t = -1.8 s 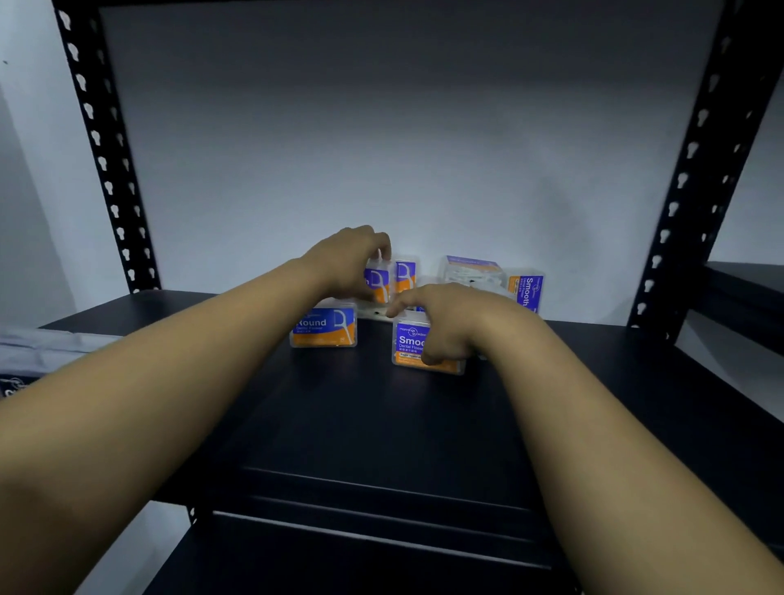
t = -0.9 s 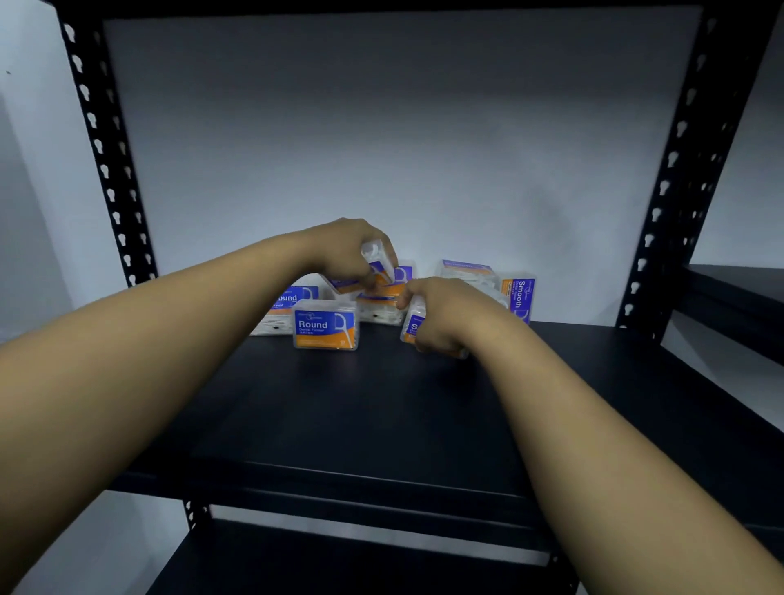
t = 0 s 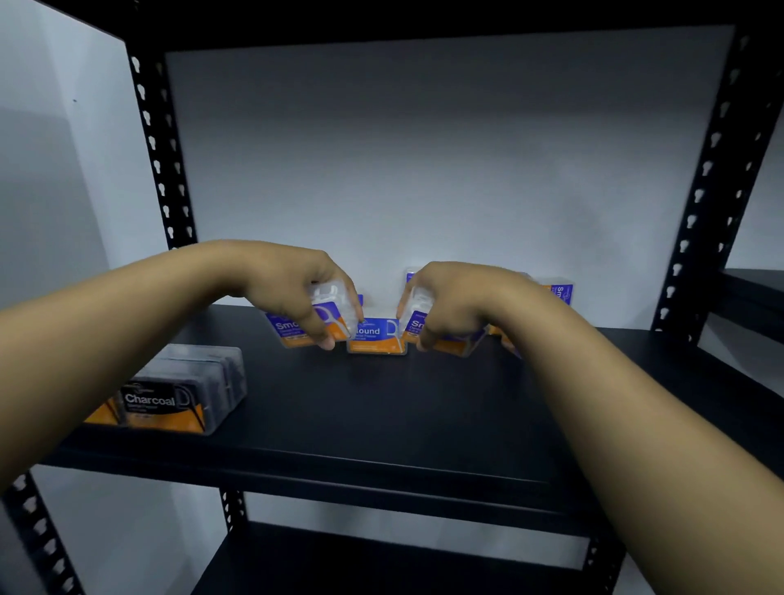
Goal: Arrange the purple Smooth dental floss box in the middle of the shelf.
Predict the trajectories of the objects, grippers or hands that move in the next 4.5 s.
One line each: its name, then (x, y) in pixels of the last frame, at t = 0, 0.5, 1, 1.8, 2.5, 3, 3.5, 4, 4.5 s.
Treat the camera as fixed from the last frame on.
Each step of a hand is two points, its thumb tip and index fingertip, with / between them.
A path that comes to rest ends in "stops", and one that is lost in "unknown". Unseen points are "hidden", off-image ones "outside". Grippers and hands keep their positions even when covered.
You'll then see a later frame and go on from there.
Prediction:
purple Smooth floss box: (312, 317) (284, 344) (290, 391) stops
purple Smooth floss box: (441, 325) (393, 347) (390, 399) (385, 400) stops
purple Smooth floss box: (434, 284) (434, 284) (434, 284) (434, 284) (434, 284) (434, 284) (427, 287) (430, 289) (452, 252)
left hand: (332, 346)/(357, 323) (304, 379)/(319, 353) (301, 430)/(327, 397) (293, 416)/(308, 395) (289, 285)/(283, 279) (329, 303)/(330, 290) (331, 324)/(329, 307) (333, 311)/(326, 313) (401, 295)/(402, 291)
right hand: (420, 342)/(413, 313) (368, 377)/(366, 341) (357, 438)/(356, 392) (345, 430)/(348, 388) (381, 310)/(397, 287) (418, 290)/(427, 262) (421, 296)/(416, 263) (422, 300)/(417, 264) (441, 258)/(441, 229)

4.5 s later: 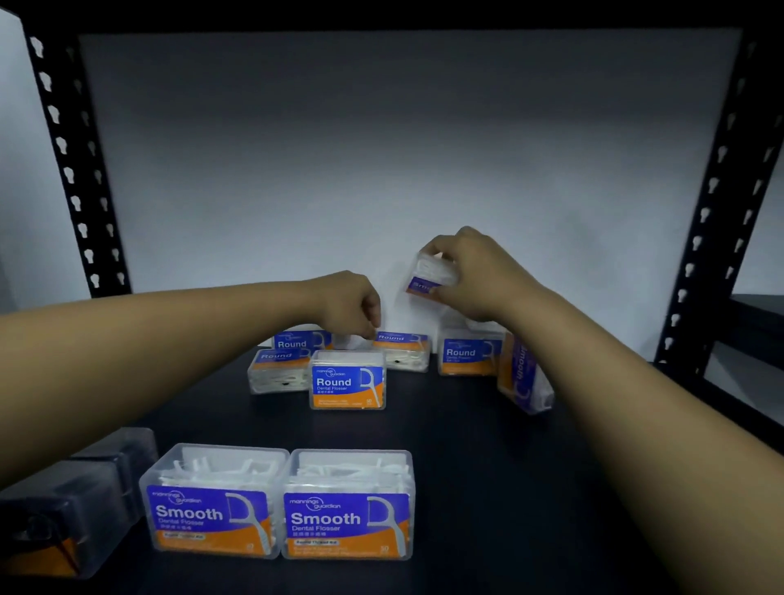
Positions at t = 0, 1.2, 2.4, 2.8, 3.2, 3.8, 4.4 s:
purple Smooth floss box: (434, 278) (449, 368) (445, 387) (445, 387) (438, 356) (332, 333) (272, 400)
purple Smooth floss box: (524, 373) (524, 373) (533, 371) (539, 361) (532, 326) (471, 362) (475, 483)
blue-purple Round floss box: (401, 350) (375, 347) (378, 357) stops
left hand: (375, 332)/(376, 326) (368, 362)/(385, 329) (469, 380)/(467, 347) (466, 417)/(473, 369) (460, 383)/(470, 357) (370, 363)/(382, 330) (293, 436)/(317, 408)
right hand: (423, 290)/(421, 254) (434, 373)/(411, 339) (518, 376)/(549, 346) (519, 358)/(520, 332) (508, 310)/(500, 295) (442, 371)/(417, 340) (444, 523)/(418, 484)

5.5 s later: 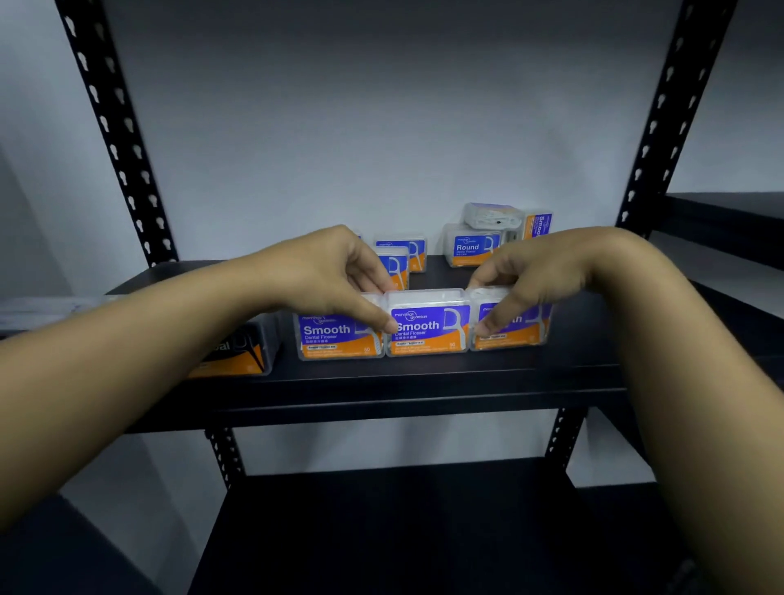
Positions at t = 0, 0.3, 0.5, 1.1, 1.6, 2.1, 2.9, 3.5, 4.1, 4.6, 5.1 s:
purple Smooth floss box: (492, 216) (492, 216) (492, 216) (492, 216) (492, 216) (492, 216) (492, 216) (496, 217) (500, 219) (513, 253) (511, 255)
purple Smooth floss box: (535, 228) (535, 228) (535, 228) (535, 228) (535, 228) (535, 228) (535, 228) (545, 232) (584, 243) (588, 252) (599, 259)
left hand: (395, 328)/(395, 300) (394, 328)/(394, 301) (394, 331)/(395, 302) (395, 336)/(397, 301) (343, 286)/(347, 263) (382, 243)/(371, 222) (487, 224)/(470, 207) (507, 209)/(489, 200) (516, 211)/(478, 209) (517, 248)/(511, 224) (537, 270)/(534, 243)
right hand: (478, 336)/(467, 321) (480, 340)/(466, 320) (479, 336)/(469, 319) (451, 338)/(437, 308) (424, 324)/(408, 302) (482, 209)/(478, 187) (541, 212)/(541, 195) (542, 241)/(532, 210) (567, 247)/(557, 233) (571, 255)/(554, 228) (584, 272)/(563, 250)

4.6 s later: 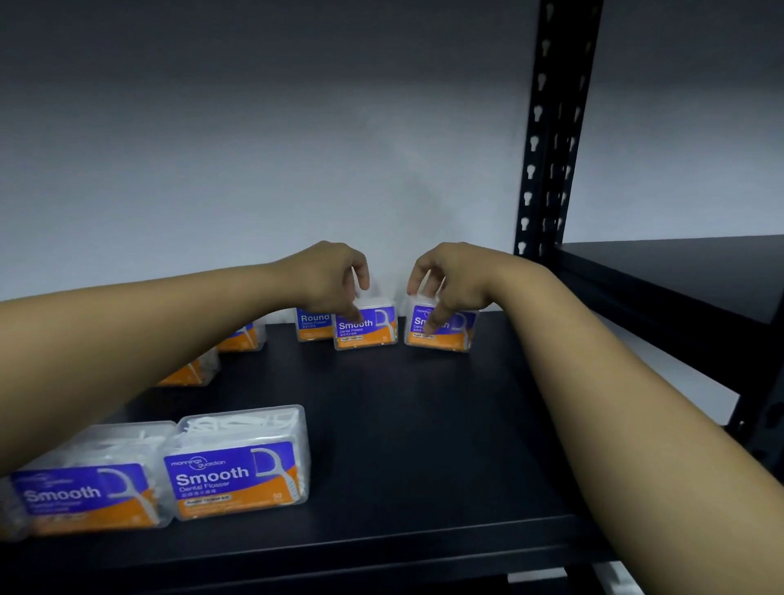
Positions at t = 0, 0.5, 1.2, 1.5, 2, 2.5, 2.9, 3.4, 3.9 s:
purple Smooth floss box: (73, 406) (73, 406) (73, 406) (73, 406) (73, 406) (73, 406) (73, 406) (78, 394) (46, 410)
purple Smooth floss box: (365, 324) (365, 326) (370, 287) (315, 281) (193, 305) (153, 382) (128, 398) (108, 421) (108, 421)
purple Smooth floss box: (441, 325) (456, 335) (473, 314) (447, 300) (345, 303) (278, 367) (257, 384) (253, 391) (227, 405)
left hand: (364, 319)/(363, 288) (392, 345)/(396, 309) (399, 305)/(405, 285) (345, 301)/(359, 281) (240, 315)/(253, 297) (203, 400)/(231, 375) (162, 398)/(184, 374) (94, 379)/(130, 370) (73, 400)/(100, 396)
right hand: (426, 329)/(413, 292) (440, 350)/(427, 319) (457, 334)/(438, 303) (421, 328)/(399, 301) (325, 335)/(297, 307) (266, 404)/(252, 377) (223, 410)/(242, 385) (192, 371)/(205, 366) (174, 389)/(181, 401)

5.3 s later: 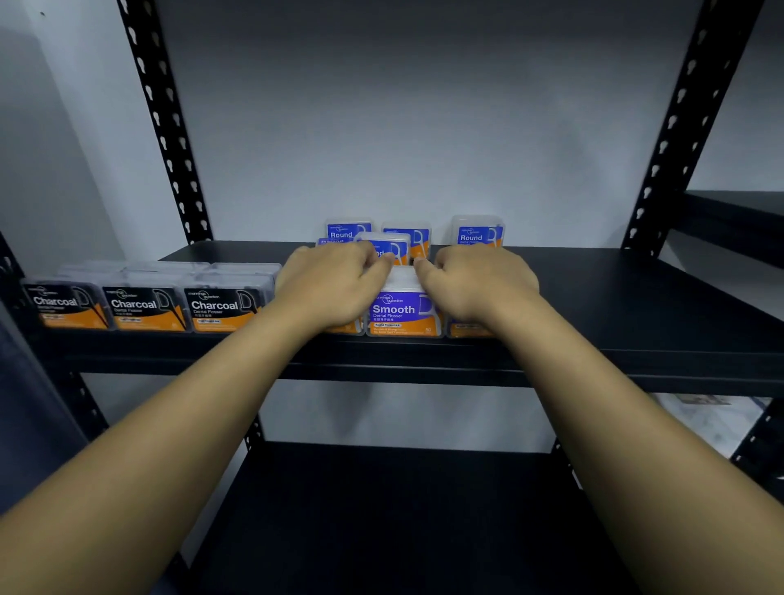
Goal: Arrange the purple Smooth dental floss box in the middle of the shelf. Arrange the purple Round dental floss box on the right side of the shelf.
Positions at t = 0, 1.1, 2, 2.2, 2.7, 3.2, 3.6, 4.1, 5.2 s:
blue-purple Round floss box: (382, 249) (382, 249) (382, 249) (382, 249) (382, 249) (382, 249) (381, 252) (401, 258) (408, 256)
left hand: (392, 250)/(372, 270) (381, 247)/(365, 267) (391, 256)/(373, 273) (396, 257)/(373, 274) (348, 191)/(337, 191) (331, 233)/(327, 226) (334, 238)/(331, 240) (338, 250)/(332, 235) (346, 277)/(358, 265)
right hand: (418, 253)/(440, 276) (422, 253)/(440, 273) (415, 254)/(426, 272) (413, 256)/(428, 270) (443, 199)/(442, 194) (390, 231)/(386, 212) (384, 251)/(370, 227) (394, 260)/(380, 245) (398, 278)/(383, 265)

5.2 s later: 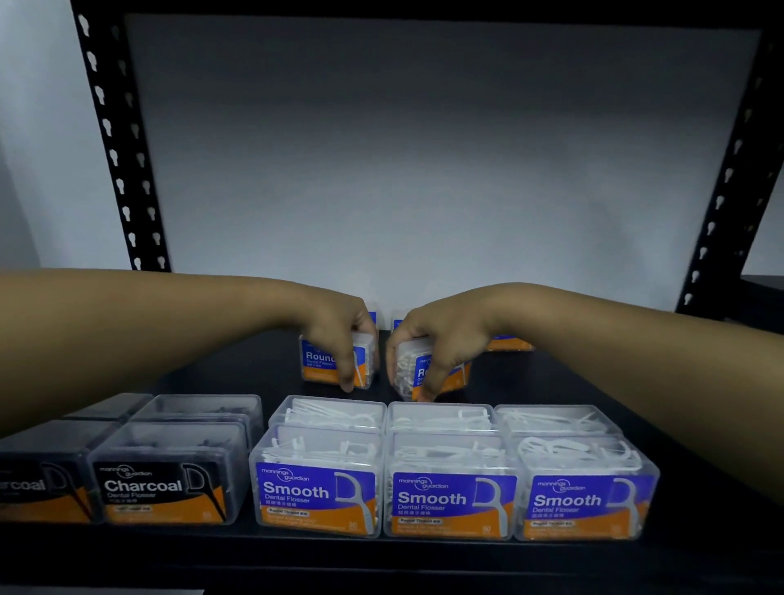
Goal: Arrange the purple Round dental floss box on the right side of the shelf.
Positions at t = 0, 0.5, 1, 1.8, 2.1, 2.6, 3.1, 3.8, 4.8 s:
blue-purple Round floss box: (432, 368) (498, 331) (623, 316) outside outside (759, 438) (746, 435) (742, 432) (756, 439)
blue-purple Round floss box: (336, 359) (372, 314) (474, 303) (632, 388) (634, 424) (612, 422) (620, 424) (616, 424) (637, 435)
left hand: (348, 392)/(362, 371) (400, 343)/(412, 322) (520, 329)/(520, 306) (744, 445)/(702, 405) (756, 489)/(710, 443) (728, 488)/(686, 445) (749, 487)/(710, 451) (762, 494)/(699, 447) (419, 328)/(411, 301)
right hand: (419, 398)/(398, 378) (484, 366)/(456, 342) (616, 352)/(579, 325) outside/(755, 412) outside/(763, 438) outside/(737, 450) (778, 495)/(721, 442) (777, 484)/(730, 439) (525, 327)/(507, 295)

